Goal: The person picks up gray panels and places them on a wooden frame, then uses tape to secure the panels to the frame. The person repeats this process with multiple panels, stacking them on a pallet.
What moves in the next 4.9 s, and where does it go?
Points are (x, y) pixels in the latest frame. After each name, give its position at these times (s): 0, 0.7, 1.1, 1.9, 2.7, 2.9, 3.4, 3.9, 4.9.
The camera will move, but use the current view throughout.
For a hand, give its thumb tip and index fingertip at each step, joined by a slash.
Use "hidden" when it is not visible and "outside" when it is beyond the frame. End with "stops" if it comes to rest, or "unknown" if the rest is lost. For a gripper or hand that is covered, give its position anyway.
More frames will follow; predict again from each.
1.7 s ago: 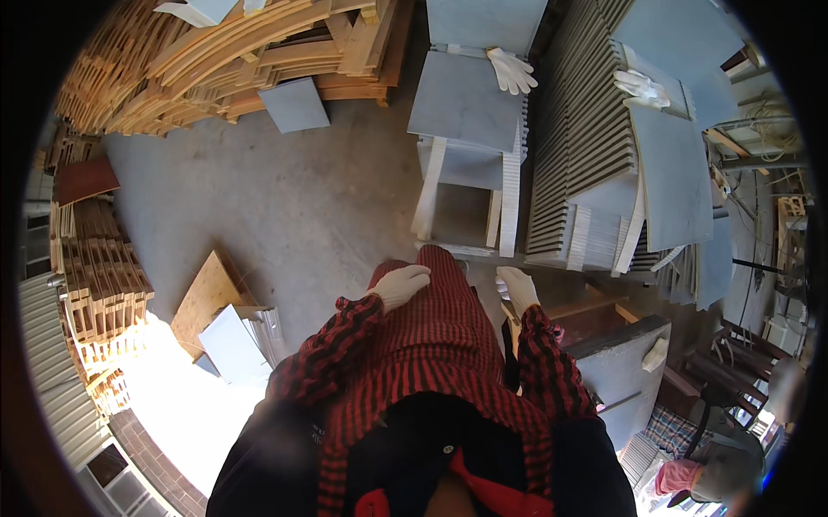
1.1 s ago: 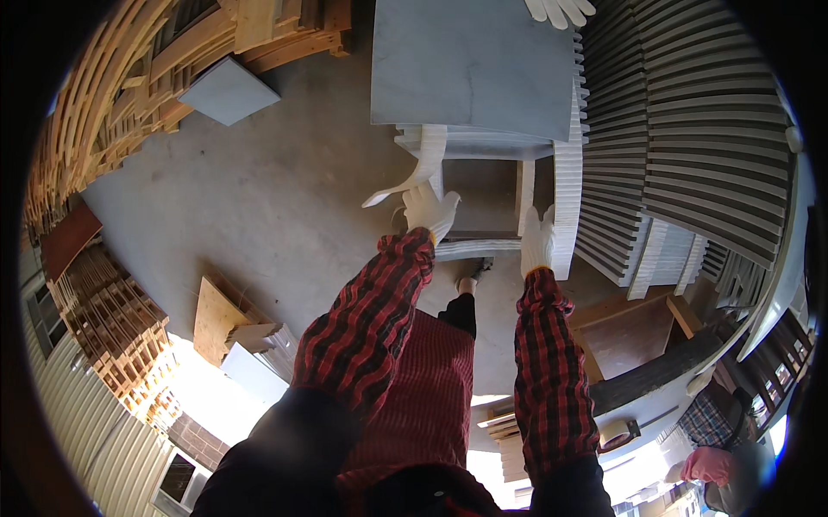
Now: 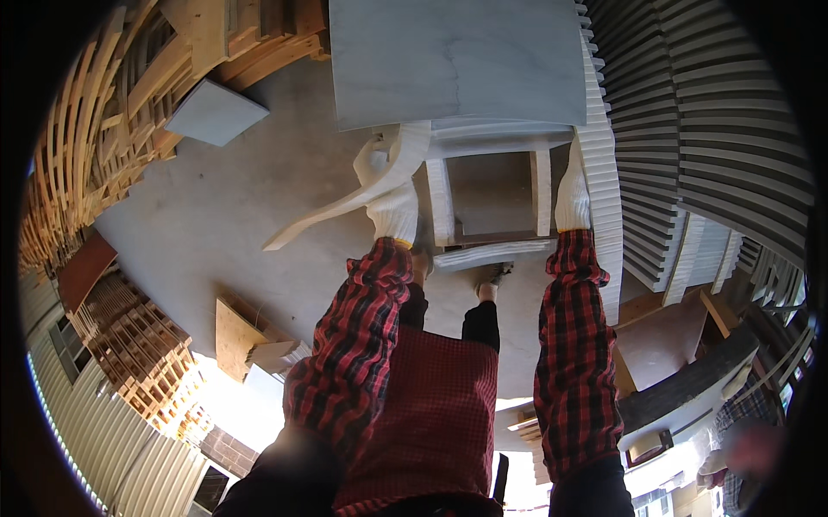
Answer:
gray square panel: (489, 141) (487, 156) (494, 197) (504, 388) (430, 134) (421, 117) (415, 100) (427, 112) (427, 96)
spare white glove with yellow cuff: outside outside outside outside outside outside outside outside (365, 155)
white foam strip: (369, 193) (375, 196) (392, 193) (415, 184) hidden hidden hidden hidden hidden
left hand: (396, 179)/(395, 177) (401, 178)/(395, 173) (428, 236)/(430, 209) (429, 392)/(444, 372) (317, 45)/(331, 66) (316, 40)/(331, 60) (326, 38)/(339, 61) (308, 74)/(338, 90) (280, 202)/(346, 182)
right hand: (581, 150)/(589, 140) (561, 173)/(570, 163) (572, 201)/(571, 189) (579, 397)/(577, 391) (552, 30)/(568, 62) (535, 26)/(559, 55) (528, 19)/(563, 42) outside (310, 180)/(300, 143)

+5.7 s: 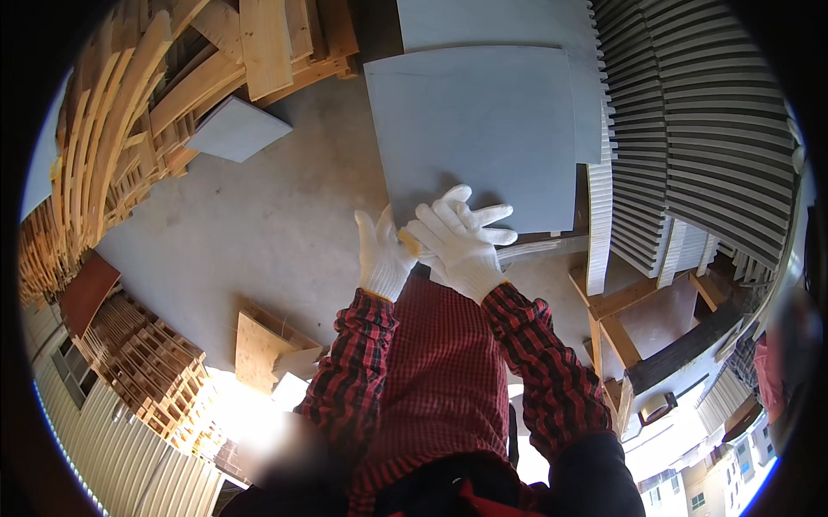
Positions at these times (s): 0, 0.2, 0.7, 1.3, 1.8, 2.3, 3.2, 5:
gray square panel: (474, 136) (475, 139) (477, 137) (482, 127) (481, 127) (482, 125) (478, 141) (530, 469)
spare white glove with yellow cuff: (462, 224) (580, 150) (530, 222) (426, 168) (437, 198) (424, 146) (583, 171) (596, 14)
left hand: (357, 213)/(403, 202) (362, 213)/(405, 201) (362, 222)/(404, 203) (362, 231)/(413, 207) (366, 232)/(413, 208) (365, 231)/(412, 209) (372, 222)/(409, 211) (537, 466)/(528, 454)
right hand: (431, 242)/(427, 215) (532, 169)/(541, 139) (501, 225)/(506, 192) (385, 177)/(366, 147) (407, 207)/(379, 185) (388, 156)/(362, 125) (572, 143)/(584, 113) (502, 487)/(505, 469)

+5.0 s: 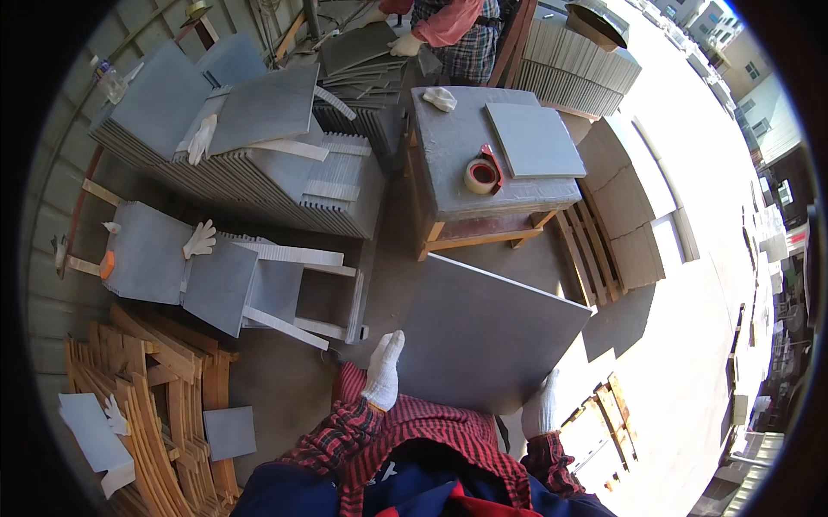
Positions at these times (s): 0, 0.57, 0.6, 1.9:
gray square panel: (485, 336) (553, 297) (556, 291) (545, 155)
left hand: (394, 332)/(407, 338) (512, 264)/(509, 272) (514, 256)/(509, 265) (507, 150)/(501, 161)
right hand: (551, 371)/(535, 363) (595, 357)/(570, 347) (597, 350)/(572, 340) (596, 149)/(582, 163)

